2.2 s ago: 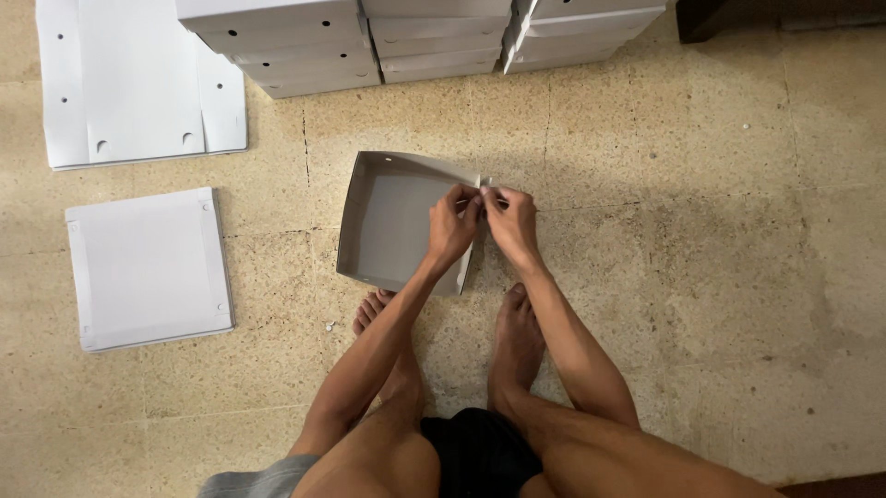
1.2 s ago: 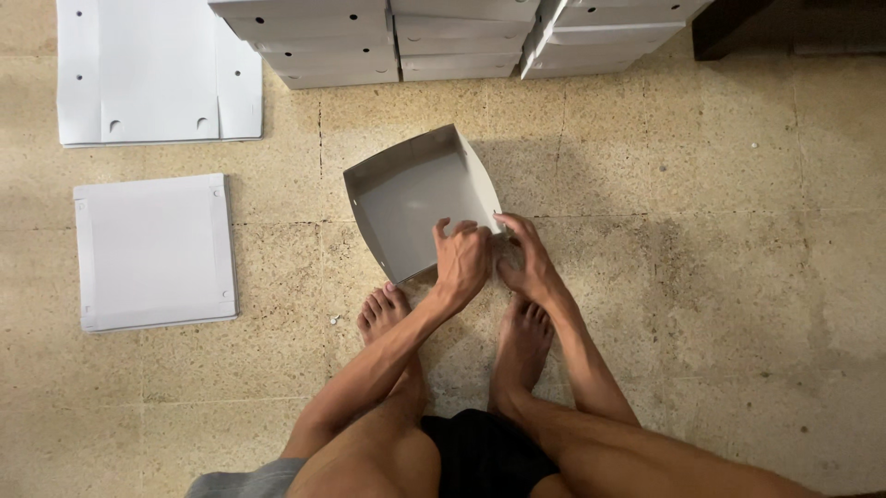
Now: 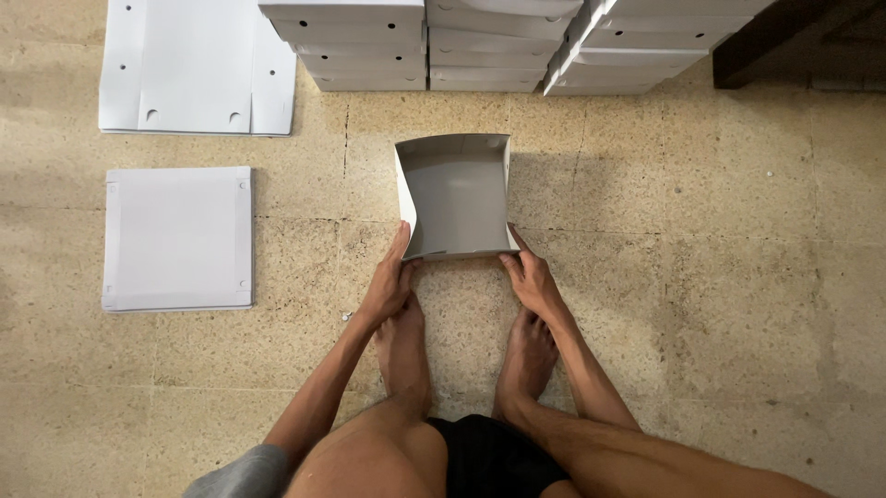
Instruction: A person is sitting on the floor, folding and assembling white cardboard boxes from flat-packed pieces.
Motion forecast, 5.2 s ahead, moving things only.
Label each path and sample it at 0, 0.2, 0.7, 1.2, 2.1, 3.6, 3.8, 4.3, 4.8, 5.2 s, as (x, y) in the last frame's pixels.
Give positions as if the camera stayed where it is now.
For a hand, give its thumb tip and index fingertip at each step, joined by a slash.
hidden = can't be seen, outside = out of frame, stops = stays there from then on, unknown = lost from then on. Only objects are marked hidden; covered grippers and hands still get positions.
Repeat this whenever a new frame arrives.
deep cardboard box base: (455, 196) (454, 196) (455, 194) (459, 194) (460, 210) (458, 217) stops
left hand: (418, 263)/(408, 224) (419, 262)/(408, 223) (420, 260)/(409, 223) (420, 259)/(405, 218) (411, 154)/(419, 143) (293, 168)/(276, 141) (266, 188)/(231, 157) (252, 190)/(230, 170) (242, 191)/(235, 180) (244, 190)/(235, 183)
right hand: (503, 257)/(512, 226) (502, 258)/(509, 227) (503, 257)/(507, 240) (501, 260)/(513, 227) (504, 157)/(506, 135) (562, 189)/(569, 172) (568, 217)/(577, 196) (558, 235)/(567, 213) stops

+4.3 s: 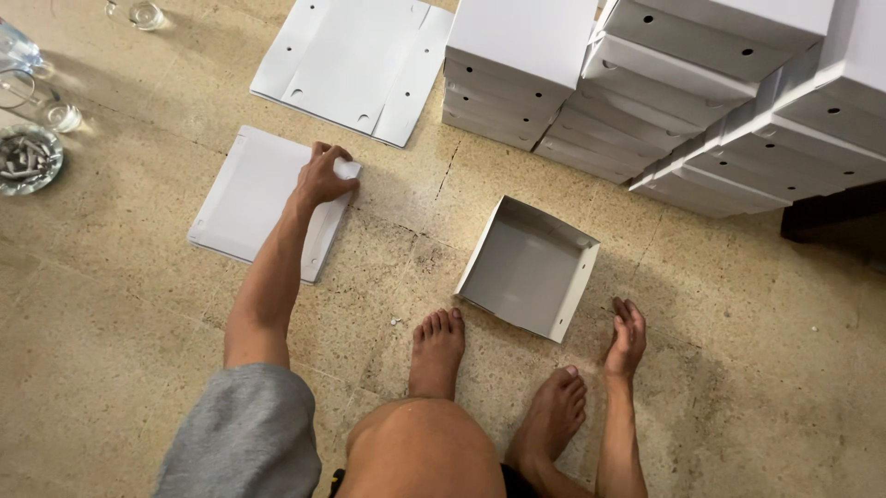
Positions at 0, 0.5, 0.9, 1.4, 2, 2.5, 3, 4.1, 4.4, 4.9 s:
deep cardboard box base: (527, 268) (527, 268) (527, 268) (527, 268) (527, 268) (527, 268) (526, 267) (435, 208) stops
shallow cardboard box lid: (273, 202) (274, 204) (273, 205) (274, 202) (274, 204) (275, 199) (191, 190) (559, 294) (577, 316) (580, 308)
left hand: (362, 184)/(350, 162) (355, 183)/(353, 172) (356, 183)/(351, 174) (354, 173)/(348, 163) (359, 172)/(354, 163) (336, 156)/(333, 154) (104, 137)/(93, 135) (533, 201)/(522, 205) (548, 253)/(540, 237) (582, 279)/(568, 227)
right hand: (618, 317)/(630, 300) (615, 318)/(627, 301) (614, 319)/(628, 301) (613, 318)/(627, 300) (614, 320)/(627, 301) (615, 320)/(628, 302) (562, 309)/(562, 303) (630, 307)/(626, 287) (647, 322)/(660, 297) (635, 308)/(637, 298)

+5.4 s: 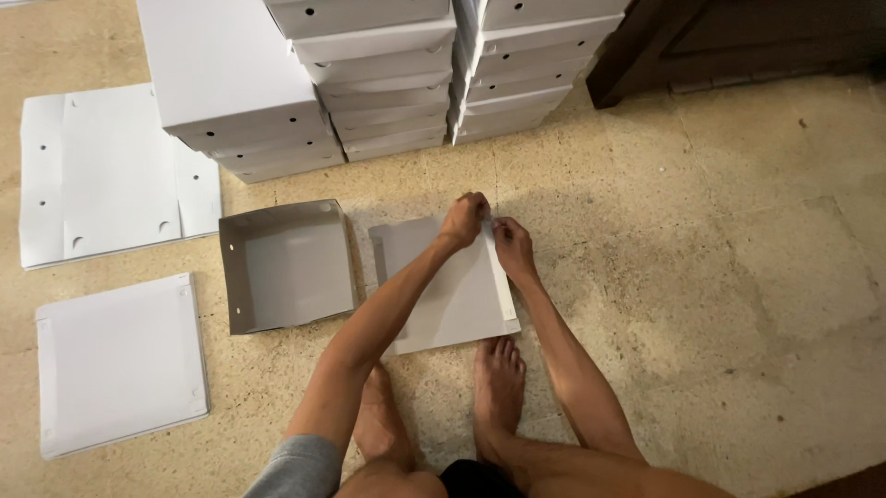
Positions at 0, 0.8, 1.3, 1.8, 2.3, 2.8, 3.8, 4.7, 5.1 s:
shallow cardboard box lid: (442, 281) (440, 282) (437, 286) (438, 284) (437, 284) (437, 282) (424, 277) stops
left hand: (482, 211)/(488, 208) (481, 220)/(478, 209) (483, 229)/(484, 226) (480, 228)/(480, 226) (481, 227)/(480, 226) (480, 227)/(481, 226) (473, 231)/(473, 234) (472, 226)/(474, 224) (470, 228)/(472, 225)
right hand: (500, 224)/(493, 223) (498, 224)/(488, 229) (487, 226)/(484, 230) (482, 225)/(482, 227) (478, 224)/(480, 226) (480, 221)/(482, 222) (479, 224)/(477, 226) (476, 222)/(477, 224) (472, 224)/(472, 225)

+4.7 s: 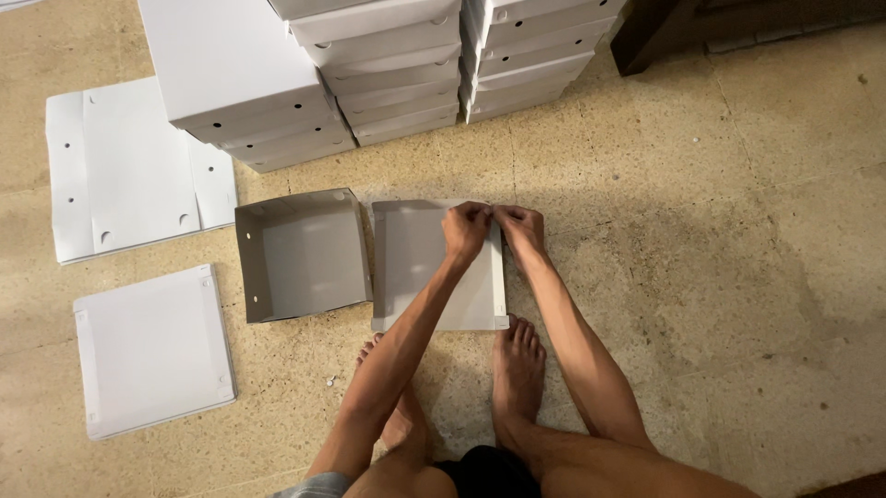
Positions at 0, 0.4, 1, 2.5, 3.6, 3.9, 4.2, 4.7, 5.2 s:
shallow cardboard box lid: (439, 266) (437, 265) (437, 264) (463, 261) (481, 260) (469, 265) (461, 259) (452, 241) (442, 230)
left hand: (486, 209)/(489, 207) (485, 211)/(487, 208) (479, 211)/(483, 213) (402, 222)/(392, 192) (516, 184)/(512, 196) (495, 189)/(498, 199) (499, 190)/(505, 192) (522, 206)/(525, 199) (506, 270)/(514, 266)
right hand: (490, 205)/(492, 207) (485, 208)/(486, 209) (481, 207)/(482, 200) (512, 198)/(493, 192) (536, 193)/(527, 191) (519, 195)/(511, 189) (508, 206)/(504, 198) (528, 217)/(526, 214) (514, 243)/(521, 249)

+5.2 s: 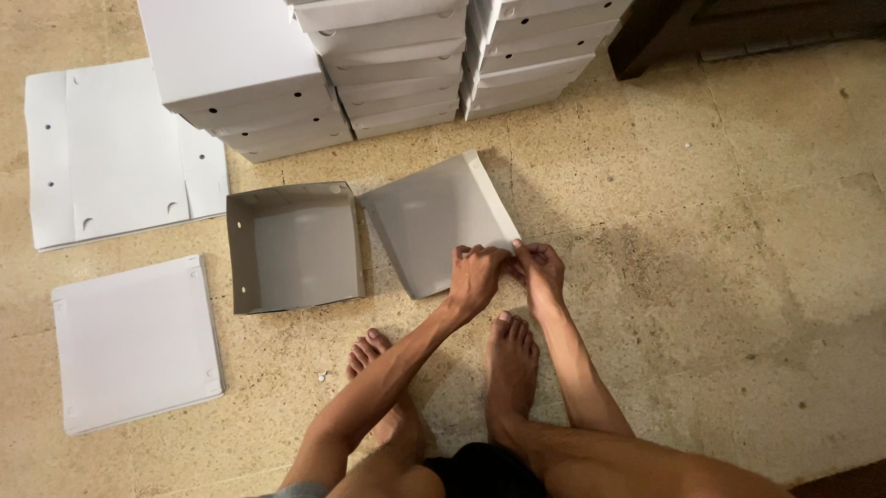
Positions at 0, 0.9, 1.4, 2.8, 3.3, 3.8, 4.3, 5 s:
shallow cardboard box lid: (440, 224) (422, 224) (416, 223) (414, 223) (423, 221) (431, 224) (433, 230) (429, 233)
left hand: (503, 265)/(511, 262) (485, 263)/(483, 268) (477, 258)/(477, 263) (467, 261)/(474, 258) (411, 250)/(391, 236) (393, 283)/(392, 289) (395, 286)/(389, 295) (399, 295)/(390, 302)
right hand: (512, 239)/(518, 245) (485, 258)/(483, 260) (476, 257)/(475, 258) (473, 267)/(481, 267) (484, 264)/(489, 269) (493, 268)/(496, 274) (494, 273)/(499, 279) (492, 278)/(498, 285)

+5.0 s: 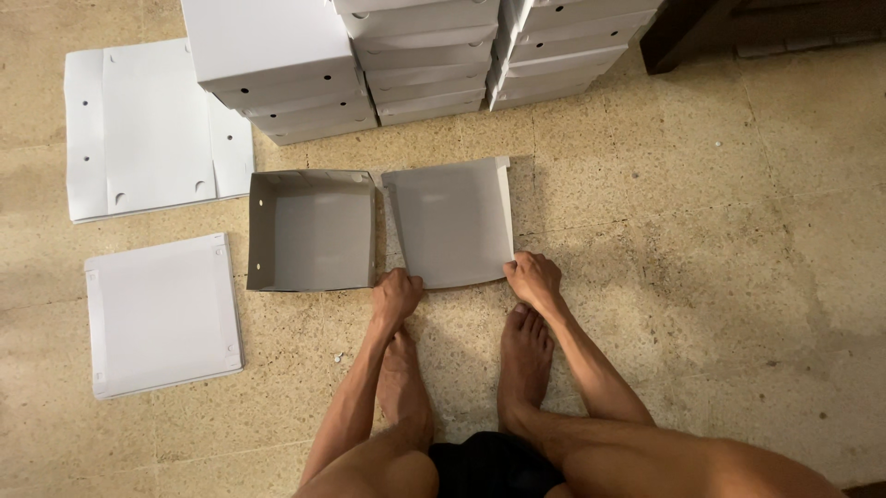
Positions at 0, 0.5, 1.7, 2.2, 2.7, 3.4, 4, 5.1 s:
shallow cardboard box lid: (450, 223) (453, 221) (453, 209) (456, 212) (470, 237) (459, 256) stops
left hand: (417, 282)/(407, 289) (414, 278)/(402, 261) (407, 265)/(404, 250) (411, 273)/(408, 261) (466, 204)/(468, 182) (511, 178)/(513, 179) (497, 184)/(496, 181) (497, 198)/(498, 194)
right hand: (511, 271)/(516, 278) (513, 268)/(519, 278) (505, 263)/(505, 243) (516, 259)/(521, 248) (521, 199)/(531, 203) (513, 194)/(510, 195) (511, 198)/(506, 200) (503, 195)/(501, 196)

